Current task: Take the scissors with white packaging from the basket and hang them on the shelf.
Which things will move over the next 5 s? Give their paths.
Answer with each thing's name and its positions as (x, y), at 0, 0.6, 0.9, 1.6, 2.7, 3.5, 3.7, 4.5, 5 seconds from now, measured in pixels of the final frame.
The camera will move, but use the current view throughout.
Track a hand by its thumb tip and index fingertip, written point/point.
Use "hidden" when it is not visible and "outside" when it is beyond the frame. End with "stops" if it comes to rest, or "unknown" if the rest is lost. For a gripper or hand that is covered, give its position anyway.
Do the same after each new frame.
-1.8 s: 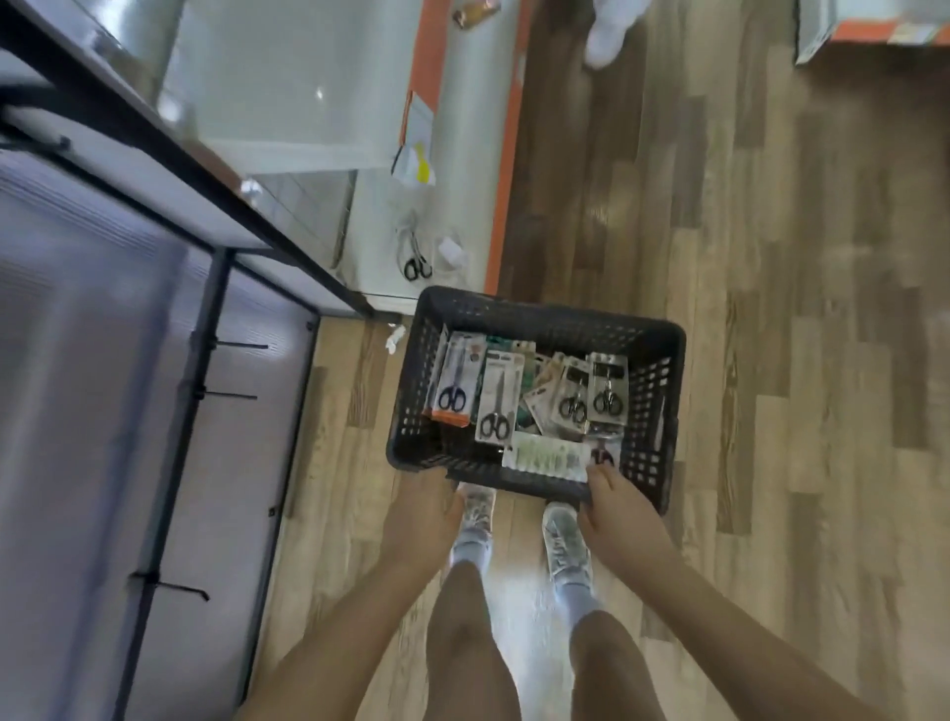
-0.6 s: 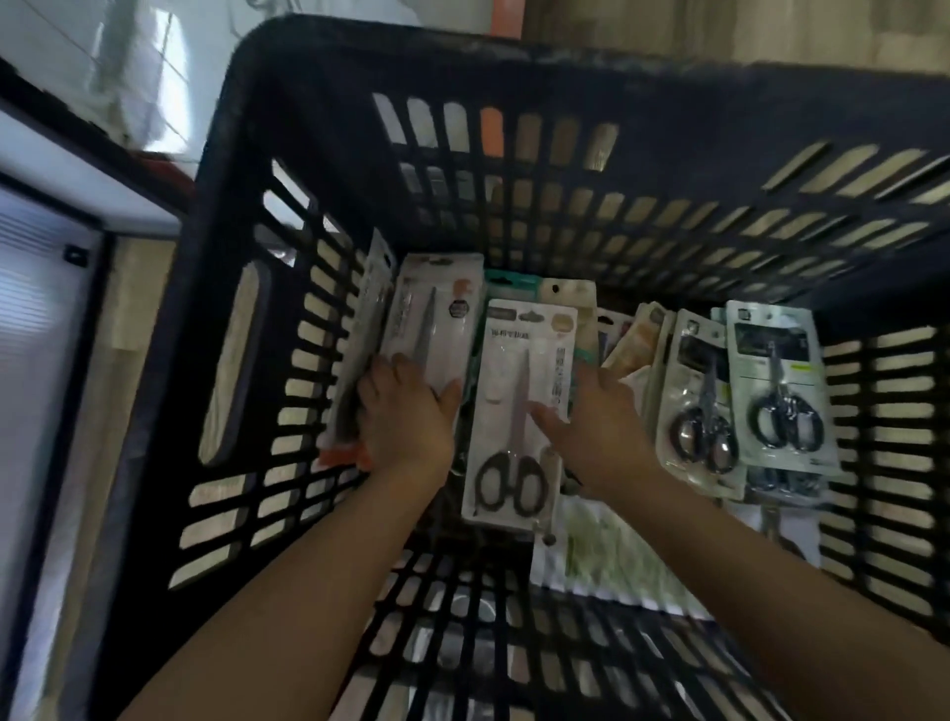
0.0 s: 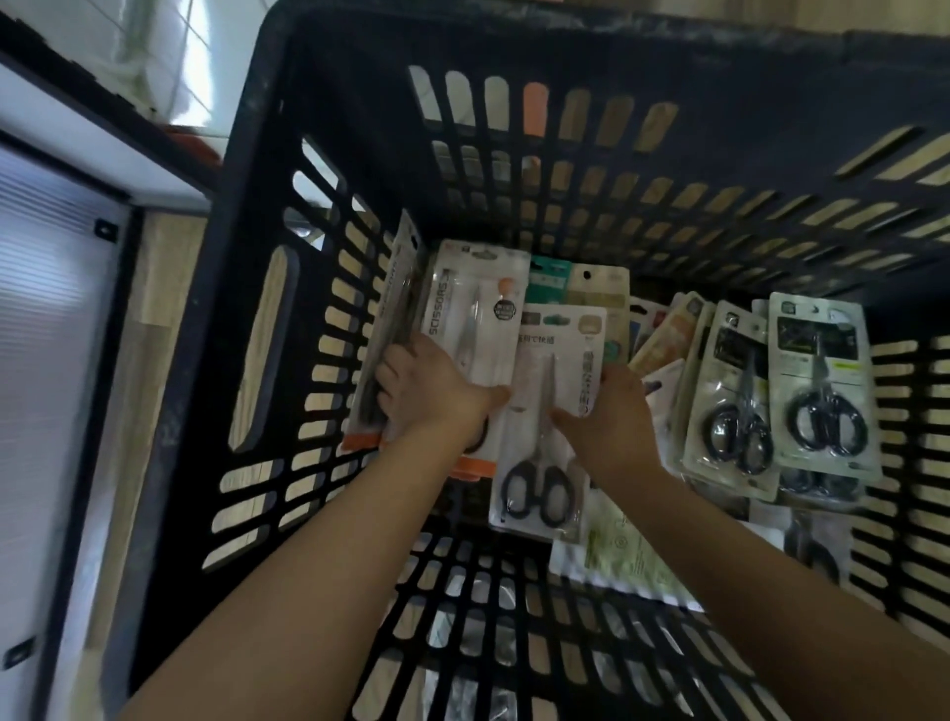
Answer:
scissors in white and orange pack: (466, 357) (457, 389) (465, 415) hidden hidden hidden hidden hidden hidden
scissors in white pack with gold badge: (546, 421) (608, 425) (805, 473) hidden hidden hidden hidden hidden hidden
left hand: (511, 383)/(417, 337) (438, 402)/(435, 381) (424, 395)/(423, 377) unknown
right hand: (545, 412)/(580, 380) (627, 397)/(622, 389) (809, 363)/(770, 353) unknown

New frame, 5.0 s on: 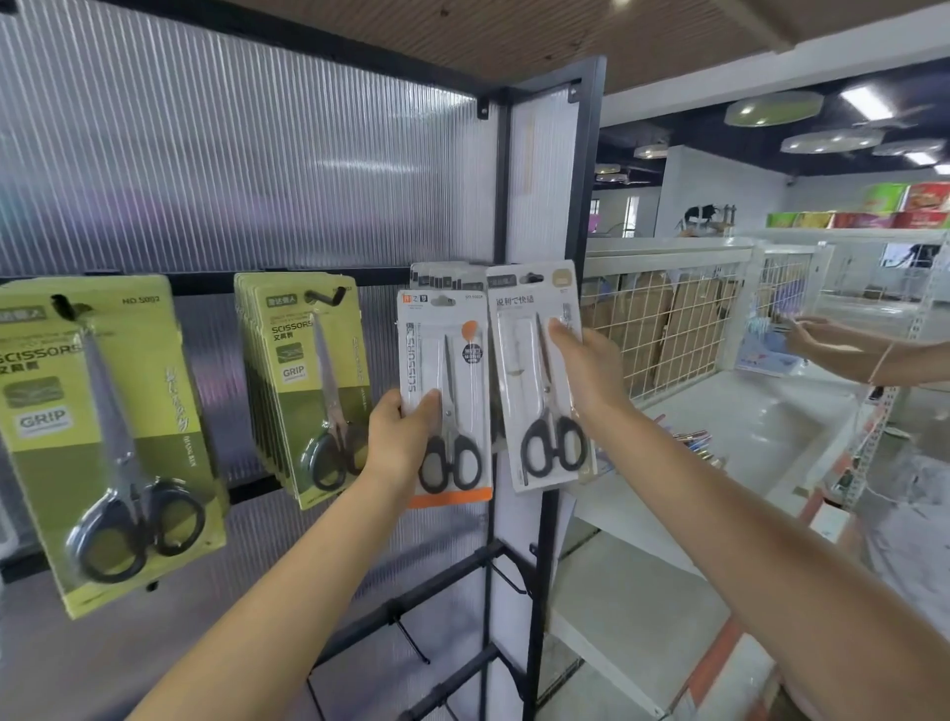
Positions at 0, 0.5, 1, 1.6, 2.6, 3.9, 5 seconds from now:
scissors in white and orange pack: (445, 397) (444, 401) (448, 404) (448, 409) (433, 449) outside outside
scissors in white pack with gold badge: (540, 376) (557, 383) (564, 374) (558, 384) (509, 363) (489, 360) (489, 360)
left hand: (430, 387)/(429, 394) (429, 391)/(427, 399) (433, 394)/(432, 399) (435, 398)/(433, 399) (418, 444)/(415, 468) outside outside
right hand: (550, 318)/(546, 347) (546, 311)/(555, 335) (572, 304)/(579, 336) (559, 311)/(570, 345) (520, 315)/(530, 346) outside outside

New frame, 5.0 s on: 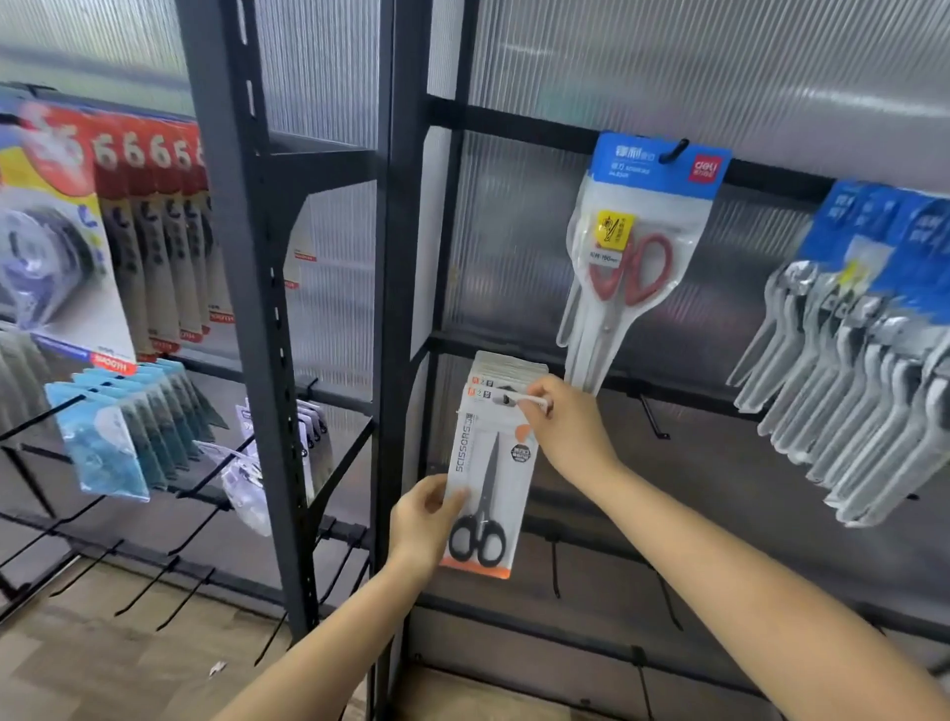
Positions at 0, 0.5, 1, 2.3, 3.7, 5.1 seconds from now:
scissors in white and orange pack: (491, 476) (491, 444) (490, 451) hidden hidden hidden
left hand: (463, 485)/(461, 481) (465, 458)/(473, 473) (460, 458)/(457, 456) outside outside outside
right hand: (524, 398)/(521, 405) (518, 424)/(525, 368) (524, 436)/(534, 372) unknown

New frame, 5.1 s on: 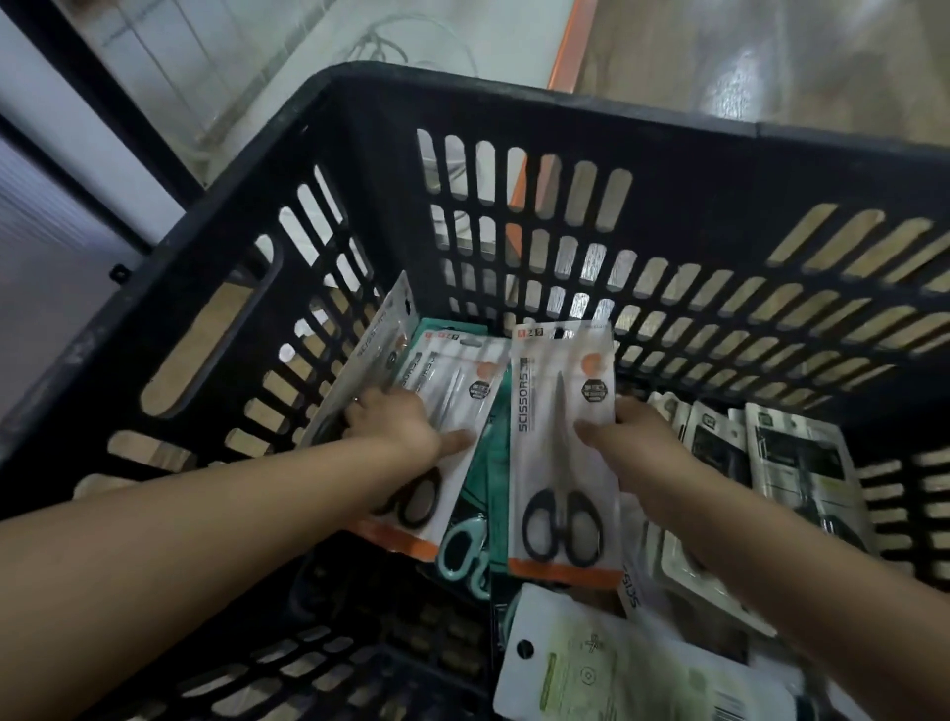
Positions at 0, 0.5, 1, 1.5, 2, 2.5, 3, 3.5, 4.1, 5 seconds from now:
scissors in white and orange pack: (563, 453) (551, 464) (575, 465) outside hidden hidden hidden hidden hidden hidden
left hand: (474, 430)/(400, 408) (462, 451)/(405, 400) (437, 411)/(432, 394) unknown
right hand: (577, 423)/(567, 413) (567, 432)/(558, 424) (591, 427)/(596, 430) outside unknown

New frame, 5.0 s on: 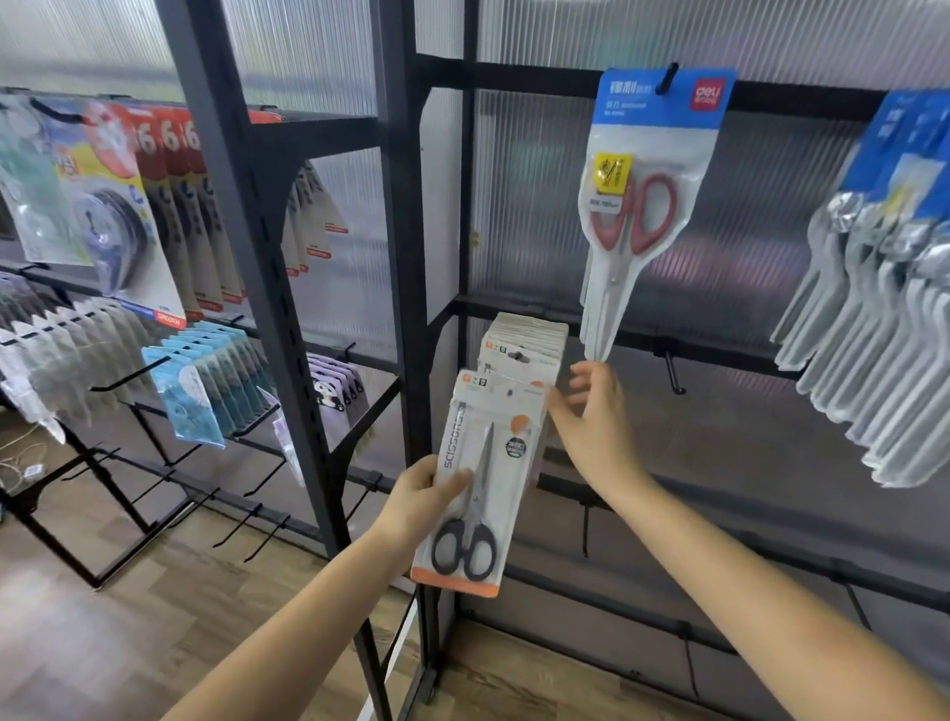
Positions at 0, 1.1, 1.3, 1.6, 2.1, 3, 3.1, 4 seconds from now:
scissors in white and orange pack: (481, 480) (509, 430) (510, 426) (506, 412) (503, 421) hidden hidden hidden
left hand: (467, 467)/(469, 464) (488, 439)/(483, 435) (489, 438)/(483, 438) (487, 423)/(477, 426) (483, 413)/(470, 394) outside outside outside
right hand: (546, 385)/(565, 367) (543, 347)/(545, 360) (546, 353)/(547, 360) (553, 416)/(542, 381) (568, 435)/(563, 387) outside outside outside

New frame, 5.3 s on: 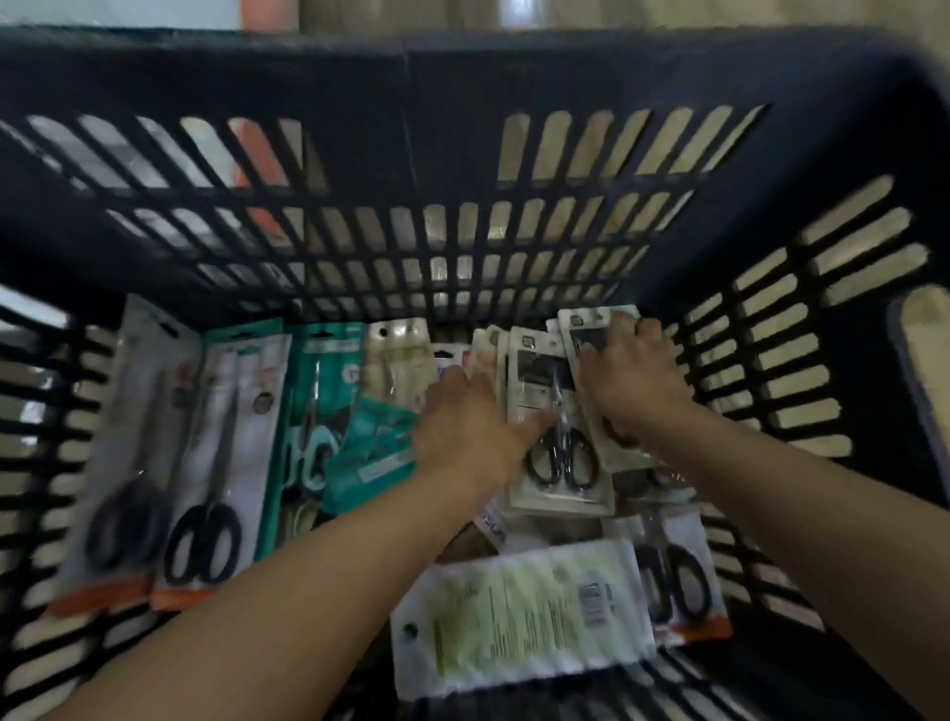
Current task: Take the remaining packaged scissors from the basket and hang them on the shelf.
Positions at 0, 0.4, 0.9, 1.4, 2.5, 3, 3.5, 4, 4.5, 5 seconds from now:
small scissors in cream and black pack: (555, 421) (530, 412) (450, 409) (404, 366) (185, 313) hidden hidden hidden hidden hidden
small scissors in cream and black pack: (612, 387) (600, 393) (569, 409) (536, 364) (794, 227) hidden hidden hidden hidden hidden
left hand: (550, 402)/(483, 369) (533, 409)/(501, 392) (450, 412)/(436, 402) (380, 378)/(390, 367) unknown
right hand: (594, 341)/(621, 320) (568, 355)/(598, 335) (535, 378)/(603, 358) (571, 329)/(564, 327) unknown

